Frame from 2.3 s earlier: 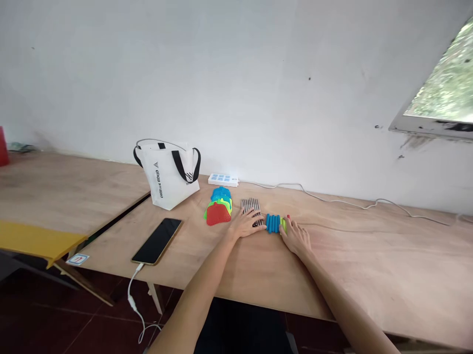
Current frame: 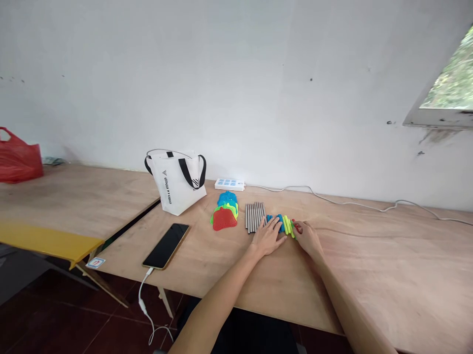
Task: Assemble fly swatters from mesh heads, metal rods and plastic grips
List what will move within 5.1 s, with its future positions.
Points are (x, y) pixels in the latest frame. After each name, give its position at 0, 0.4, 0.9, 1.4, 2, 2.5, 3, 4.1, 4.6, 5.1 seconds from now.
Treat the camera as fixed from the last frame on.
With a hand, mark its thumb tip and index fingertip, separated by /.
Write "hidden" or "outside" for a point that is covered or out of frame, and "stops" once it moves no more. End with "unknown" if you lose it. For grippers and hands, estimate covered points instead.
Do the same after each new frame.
red mesh swatter head: (223, 219) (223, 219) (223, 219) (223, 219) (223, 219) (223, 219) (226, 216) (224, 215) (212, 235) (204, 252)
green mesh swatter head: (212, 219) (212, 219) (212, 219) (212, 219) (212, 219) (212, 219) hidden hidden (219, 235) (203, 240)
red plastic grip: (297, 227) (297, 227) (298, 229) (296, 230) (281, 242) (264, 256) (261, 247) (256, 247) (285, 251) (297, 248)
green plastic grip: hidden hidden hidden hidden (307, 240) (259, 256) (257, 249) (255, 251) (283, 253) (295, 251)
left hand: (288, 237)/(284, 224) (287, 237)/(284, 224) (287, 238)/(286, 230) (286, 237)/(288, 234) (260, 233)/(257, 224) (255, 231)/(250, 221) (236, 215)/(233, 212) (229, 221)/(223, 205) (215, 243)/(210, 217) (242, 249)/(241, 228)
right hand: (296, 229)/(291, 224) (295, 229)/(291, 224) (295, 228)/(292, 223) (294, 228)/(291, 225) (307, 242)/(305, 237) (262, 259)/(251, 249) (261, 250)/(254, 244) (262, 245)/(258, 240) (284, 254)/(278, 247) (295, 253)/(290, 243)

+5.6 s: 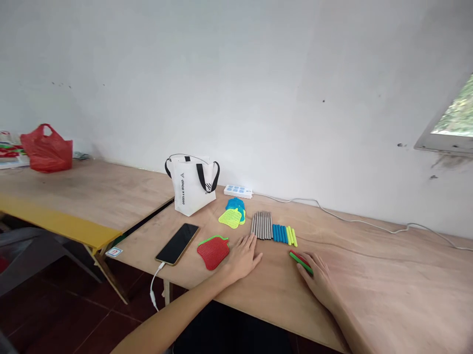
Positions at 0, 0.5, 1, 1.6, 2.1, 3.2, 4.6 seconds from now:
red mesh swatter head: (213, 253) (213, 253) (213, 253) (212, 255) (212, 257) (203, 246) (203, 246)
green plastic grip: (300, 263) (300, 262) (302, 262) (301, 262) (302, 262) (299, 263) (274, 271)
metal rod: hidden (267, 284) (262, 277) (262, 268) (263, 266) (265, 278) (253, 263)
metal rod: hidden (258, 277) (253, 272) (255, 268) (255, 267) (252, 276) (240, 270)
left hand: (261, 254)/(257, 237) (271, 296)/(283, 287) (257, 263)/(260, 268) (256, 271)/(255, 268) (250, 268)/(258, 266) (267, 284)/(266, 280) (256, 267)/(253, 269)
right hand: (299, 265)/(295, 254) (303, 264)/(297, 256) (308, 268)/(304, 260) (308, 270)/(304, 264) (308, 270)/(303, 264) (306, 269)/(303, 267) (282, 273)/(276, 271)

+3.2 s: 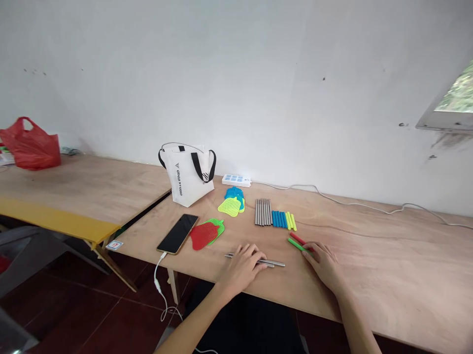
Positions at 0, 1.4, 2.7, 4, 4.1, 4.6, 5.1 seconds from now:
green plastic grip: (298, 246) (273, 255) (269, 253) (267, 255) (267, 255) (268, 255) (264, 258)
metal rod: (265, 262) (254, 248) (246, 248) (250, 248) (249, 249) (245, 251) (245, 253)
metal rod: (253, 261) (241, 255) (237, 255) (241, 252) hidden hidden hidden
left hand: (267, 267)/(267, 264) (257, 252)/(254, 255) (257, 253)/(251, 256) (254, 252)/(256, 252) (254, 252)/(255, 251) (254, 255)/(253, 252) (256, 256)/(260, 256)
right hand: (305, 251)/(302, 249) (282, 256)/(277, 255) (279, 253)/(272, 255) (275, 257)/(269, 254) (275, 256)/(268, 254) (272, 257)/(266, 252) (271, 257)/(267, 255)

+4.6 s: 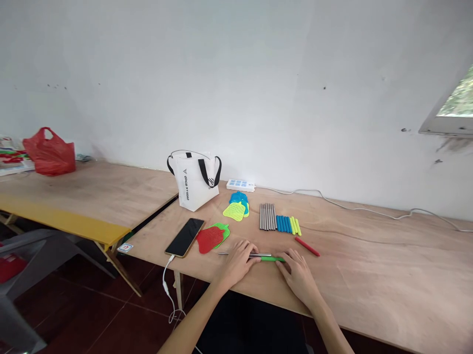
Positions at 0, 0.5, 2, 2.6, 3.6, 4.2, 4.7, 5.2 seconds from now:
red plastic grip: (307, 246) (307, 246) (275, 255) (285, 252) (272, 260) (271, 254) (272, 251) (272, 249)
left hand: (259, 259)/(257, 256) (261, 260)/(265, 260) (255, 255)/(261, 258) (255, 255)/(261, 256) (255, 258)/(265, 252) (253, 255)/(259, 258) (256, 255)/(260, 255) (246, 250)/(253, 247)
right hand: (277, 261)/(271, 257) (276, 261)/(272, 260) (285, 257)/(278, 257) (296, 257)/(289, 257) (278, 260)/(271, 259) (282, 258)/(275, 255) (279, 259)/(278, 258) (280, 260)/(275, 255)

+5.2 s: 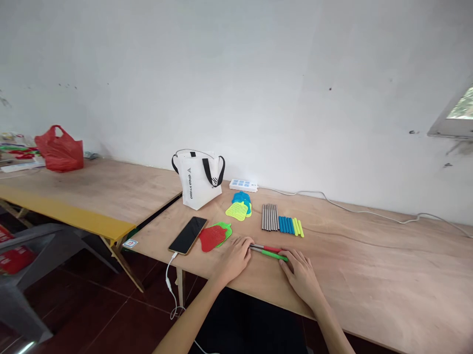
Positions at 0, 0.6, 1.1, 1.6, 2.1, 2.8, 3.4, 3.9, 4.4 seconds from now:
red mesh swatter head: (212, 238) (212, 238) (212, 238) (212, 238) (212, 238) (212, 238) (216, 236) (221, 245) (231, 229)
red plastic grip: (274, 250) (275, 246) (275, 246) (275, 246) (275, 246) (277, 247) (277, 251) (284, 254) (293, 245)
metal rod: (253, 246) (253, 244) (253, 244) (254, 244) (253, 244) (251, 242) (253, 237) (258, 245) (269, 232)
left hand: (248, 250)/(255, 247) (249, 250)/(257, 244) (249, 249)/(256, 243) (249, 250)/(257, 244) (248, 252)/(252, 250) (235, 242)/(239, 238) (218, 245)/(209, 226) (220, 247)/(216, 228) (232, 225)/(230, 221)
right hand: (282, 261)/(277, 255) (286, 262)/(278, 255) (287, 259)/(280, 260) (282, 261)/(277, 265) (284, 261)/(278, 254) (283, 260)/(278, 257) (280, 258)/(279, 252) (291, 259)/(282, 255) (299, 253)/(289, 243)

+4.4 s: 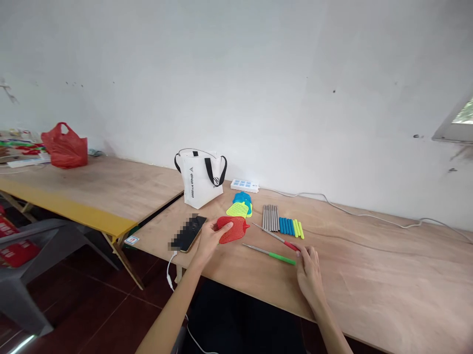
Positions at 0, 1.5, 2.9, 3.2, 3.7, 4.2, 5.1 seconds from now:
red mesh swatter head: (231, 229) (225, 230) (248, 256) (251, 257) (250, 253) (253, 249) (234, 227)
red plastic grip: (293, 247) (289, 252) (316, 274) (318, 272) (315, 273) (323, 286) (286, 250)
metal rod: (269, 233) (261, 243) (280, 265) (282, 264) (281, 263) (286, 267) (261, 238)
left hand: (233, 225)/(231, 221) (226, 221)/(225, 220) (255, 239)/(252, 245) (258, 241)/(257, 249) (260, 255)/(258, 246) (260, 253)/(257, 249) (230, 233)/(226, 222)
right hand: (299, 254)/(290, 245) (295, 259)/(284, 249) (280, 264)/(272, 264) (284, 264)/(273, 262) (277, 264)/(269, 262) (279, 265)/(269, 262) (295, 257)/(288, 250)

